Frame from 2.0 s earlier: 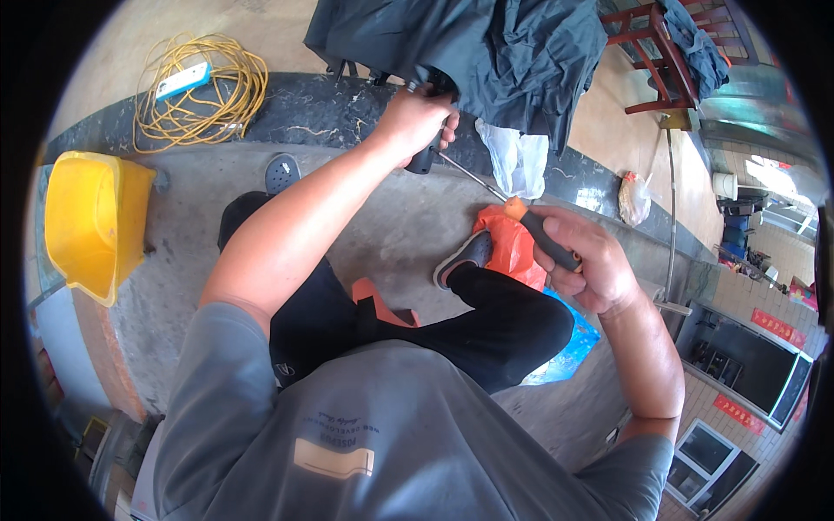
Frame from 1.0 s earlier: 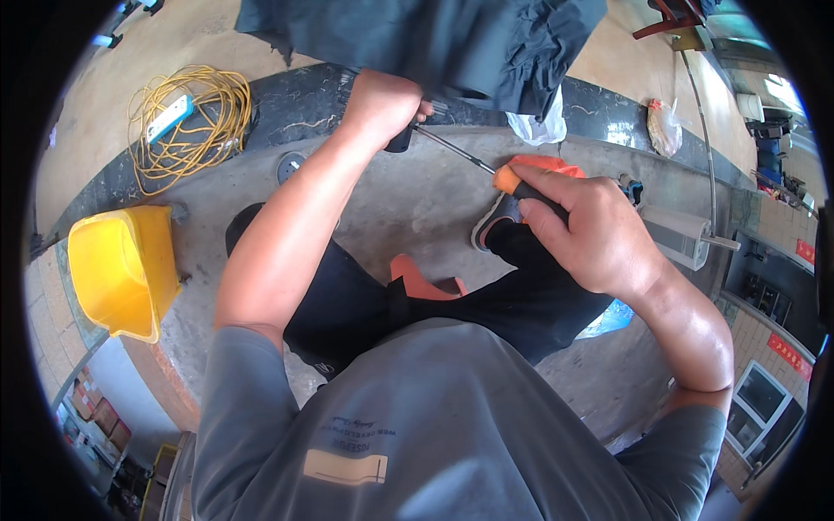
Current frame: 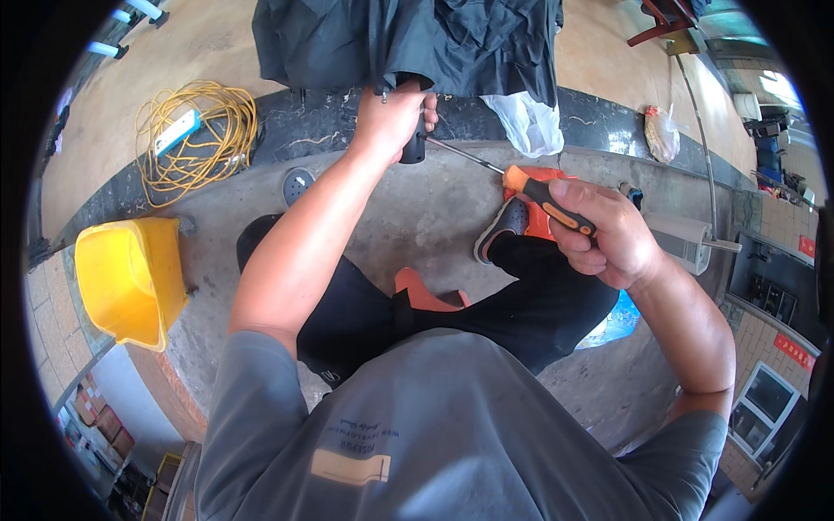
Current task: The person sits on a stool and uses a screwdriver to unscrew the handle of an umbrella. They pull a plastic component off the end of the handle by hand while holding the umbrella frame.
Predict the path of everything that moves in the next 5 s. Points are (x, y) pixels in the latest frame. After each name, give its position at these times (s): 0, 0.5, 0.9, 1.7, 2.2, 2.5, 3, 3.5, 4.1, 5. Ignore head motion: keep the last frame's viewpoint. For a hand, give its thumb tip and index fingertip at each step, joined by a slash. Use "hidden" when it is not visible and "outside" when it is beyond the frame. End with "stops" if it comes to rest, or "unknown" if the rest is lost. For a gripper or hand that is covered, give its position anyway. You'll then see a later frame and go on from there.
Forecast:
black folding umbrella: (414, 42) (425, 60) (415, 36) (419, 54) (399, 28) (397, 34) (396, 27) (386, 27) (403, 30) (408, 36)
orange and black screwdriver: (516, 178) (507, 186) (529, 161) (513, 186) (517, 160) (519, 165) (490, 135) (502, 141) (518, 152) (508, 162)
left hand: (428, 81)/(431, 93) (432, 105)/(434, 118) (435, 81)/(437, 92) (435, 87)/(435, 102) (424, 73)/(421, 73) (425, 78)/(427, 87) (415, 57)/(413, 67) (408, 69)/(410, 69) (432, 77)/(428, 77) (437, 79)/(439, 95)
right hand: (559, 184)/(562, 216) (558, 219)/(535, 183) (582, 175)/(569, 160) (560, 226)/(532, 181) (563, 172)/(555, 179) (556, 194)/(548, 171) (560, 177)/(540, 128) (542, 160)/(543, 155) (560, 188)/(567, 141) (557, 201)/(553, 149)

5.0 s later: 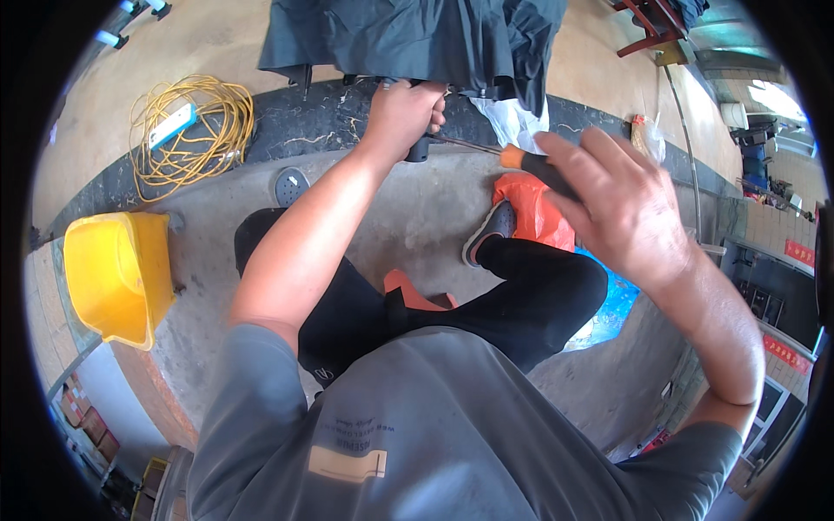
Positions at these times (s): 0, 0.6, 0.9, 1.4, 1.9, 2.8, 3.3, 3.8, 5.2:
black folding umbrella: (417, 39) (408, 44) (404, 32) (399, 40) (394, 28) (432, 63) (437, 71) (434, 82) (419, 58)
orange and black screwdriver: (512, 158) (512, 172) (510, 156) (511, 170) (516, 158) (491, 218) (486, 231) (498, 221) (512, 209)
left hand: (441, 81)/(442, 97) (430, 84)/(430, 94) (428, 75)/(424, 79) (420, 79)/(421, 88) (416, 65)/(418, 76) (416, 71)/(420, 70) (419, 93)/(427, 99) (428, 108)/(431, 119) (430, 75)/(431, 85)
right hand: (557, 194)/(554, 147) (548, 206)/(539, 179) (559, 196)/(552, 148) (550, 192)/(541, 185) (554, 191)/(550, 170) (540, 230)/(495, 237) (524, 249)/(491, 257) (517, 264)/(523, 225) (560, 233)/(536, 228)

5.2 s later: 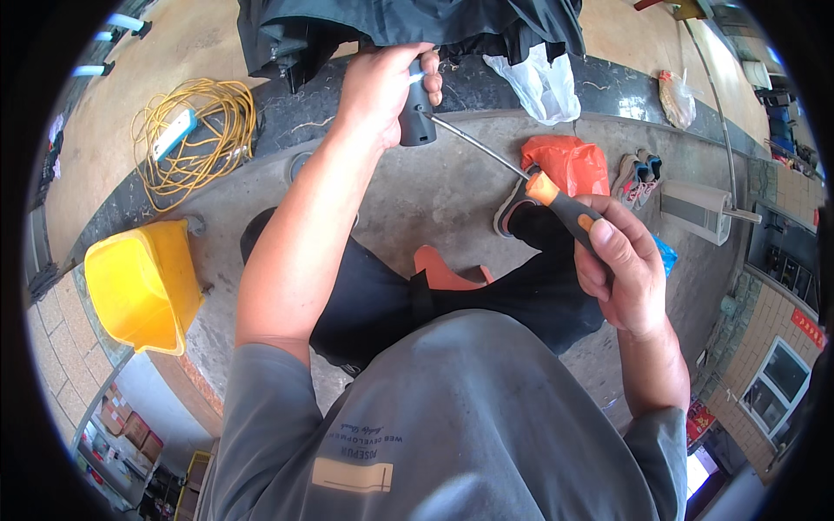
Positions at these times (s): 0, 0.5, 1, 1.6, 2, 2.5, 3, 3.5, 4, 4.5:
black folding umbrella: (410, 21) (411, 23) (446, 49) (420, 30) (414, 30) (413, 21) (405, 18) (396, 18) (392, 20) (399, 23)
orange and black screwdriver: (541, 188) (541, 185) (538, 203) (528, 170) (533, 158) (538, 158) (532, 149) (533, 130) (531, 122) (544, 145)
left hand: (426, 39)/(430, 50) (430, 42)/(434, 53) (439, 89)/(447, 90) (434, 57)/(435, 73) (436, 64)/(440, 78) (439, 54)/(437, 62) (434, 56)/(428, 51) (429, 47)/(426, 48) (421, 47)/(418, 47) (431, 51)/(430, 57)
right hand: (599, 216)/(570, 209) (597, 214)/(569, 206) (571, 246)/(561, 221) (578, 232)/(570, 171) (582, 194)/(586, 166) (579, 219)/(596, 166) (582, 205)/(612, 149) (581, 198)/(615, 118) (596, 166)/(604, 116) (585, 187)/(564, 141)

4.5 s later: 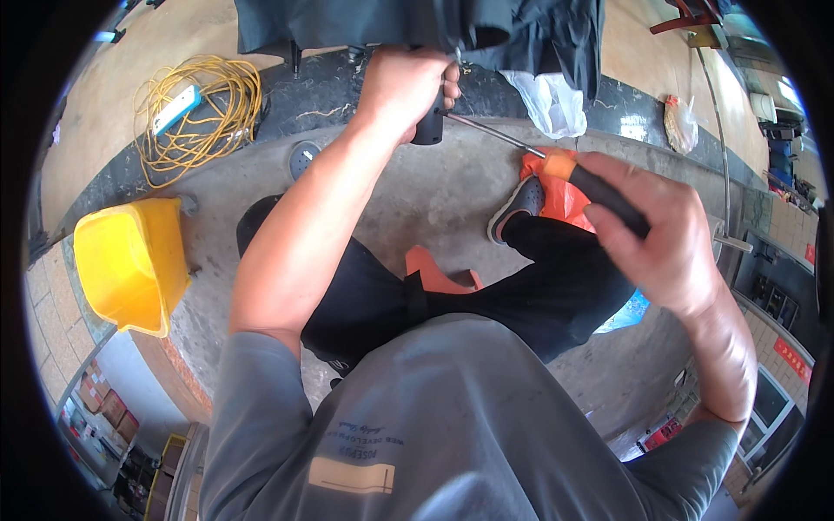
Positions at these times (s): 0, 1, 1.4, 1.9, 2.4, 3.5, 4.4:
black folding umbrella: (424, 22) (406, 4) (401, 4) (389, 4) (401, 7) outside outside
orange and black screwdriver: (559, 164) (564, 133) (559, 142) (559, 146) (553, 143) (552, 140) (553, 151)
left hand: (452, 54)/(450, 60) (442, 39)/(441, 42) (440, 39)/(437, 43) (432, 30)/(437, 46) (436, 47)/(435, 54) (432, 20)/(429, 27) (432, 43)/(435, 49)
right hand: (594, 209)/(579, 162) (608, 183)/(610, 123) (606, 188)/(589, 137) (616, 158)/(582, 172) (625, 184)/(593, 137) (602, 184)/(594, 152) (605, 162)/(587, 185)

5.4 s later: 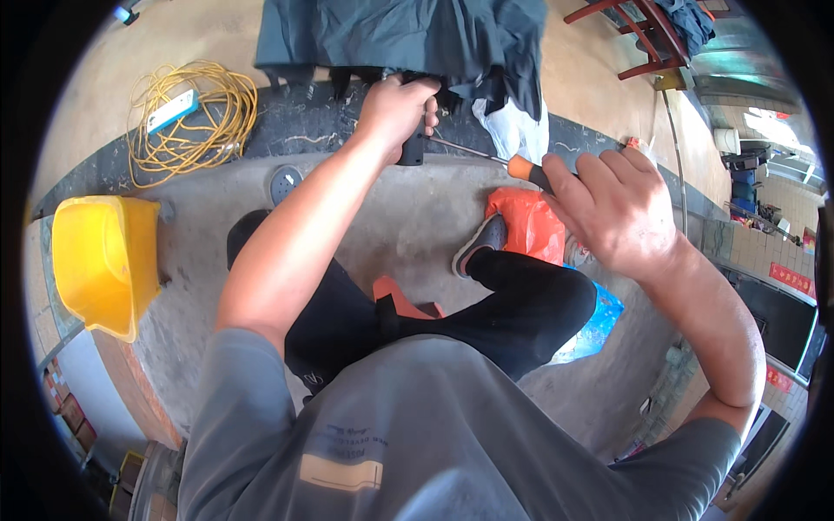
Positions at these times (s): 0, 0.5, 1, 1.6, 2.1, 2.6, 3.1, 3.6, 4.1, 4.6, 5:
black folding umbrella: (412, 38) (418, 39) (427, 42) (412, 36) (417, 47) (423, 45) (393, 30) (393, 23) (391, 26) (414, 16) (429, 7)
orange and black screwdriver: (520, 168) (532, 181) (534, 179) (536, 172) (521, 182) (531, 181) (571, 161) (461, 109) (451, 111) (469, 137) (467, 180)
left hand: (438, 86)/(436, 95) (443, 92)/(442, 104) (452, 95)/(449, 104) (441, 83)/(436, 89) (438, 89)/(436, 99) (446, 86)/(446, 97) (432, 69)/(428, 75) (441, 76)/(444, 79) (443, 72)/(441, 88) (431, 65)/(437, 74) (430, 57)/(435, 72)
right hand: (567, 198)/(565, 169) (559, 199)/(557, 191) (563, 210)/(564, 184) (564, 202)/(573, 172) (555, 206)/(551, 187) (554, 185)/(540, 211) (567, 170)/(580, 160) (438, 121)/(445, 131) (436, 125)/(447, 121) (433, 157)/(450, 150) (458, 214)/(460, 184)

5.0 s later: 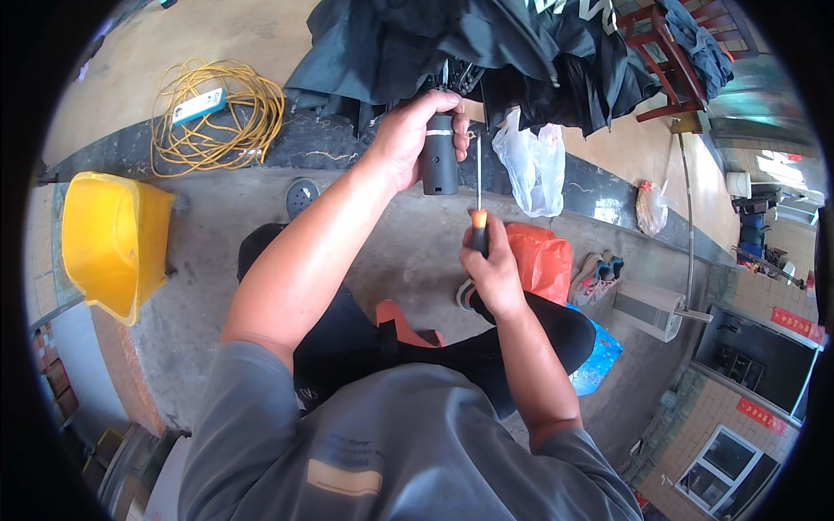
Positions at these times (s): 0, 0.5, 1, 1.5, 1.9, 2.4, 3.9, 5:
black folding umbrella: (456, 46) (444, 48) (438, 63) (425, 58) (423, 57) (421, 60) (453, 109) (430, 72)
orange and black screwdriver: (478, 218) (496, 261) (480, 255) (501, 255) (497, 250) (491, 246) (514, 239) (528, 217)
left hand: (453, 96)/(457, 111) (447, 94)/(451, 108) (454, 96)/(454, 107) (441, 85)/(446, 96) (439, 84)/(449, 96) (437, 79)/(447, 98) (451, 123)/(448, 122) (445, 117)/(447, 127)
right hand: (466, 250)/(471, 221) (494, 281)/(498, 263) (484, 287)/(483, 257) (514, 300)/(521, 267) (510, 294)/(517, 264) (510, 285)/(508, 251) (534, 274)/(533, 236) (555, 256)/(576, 219)

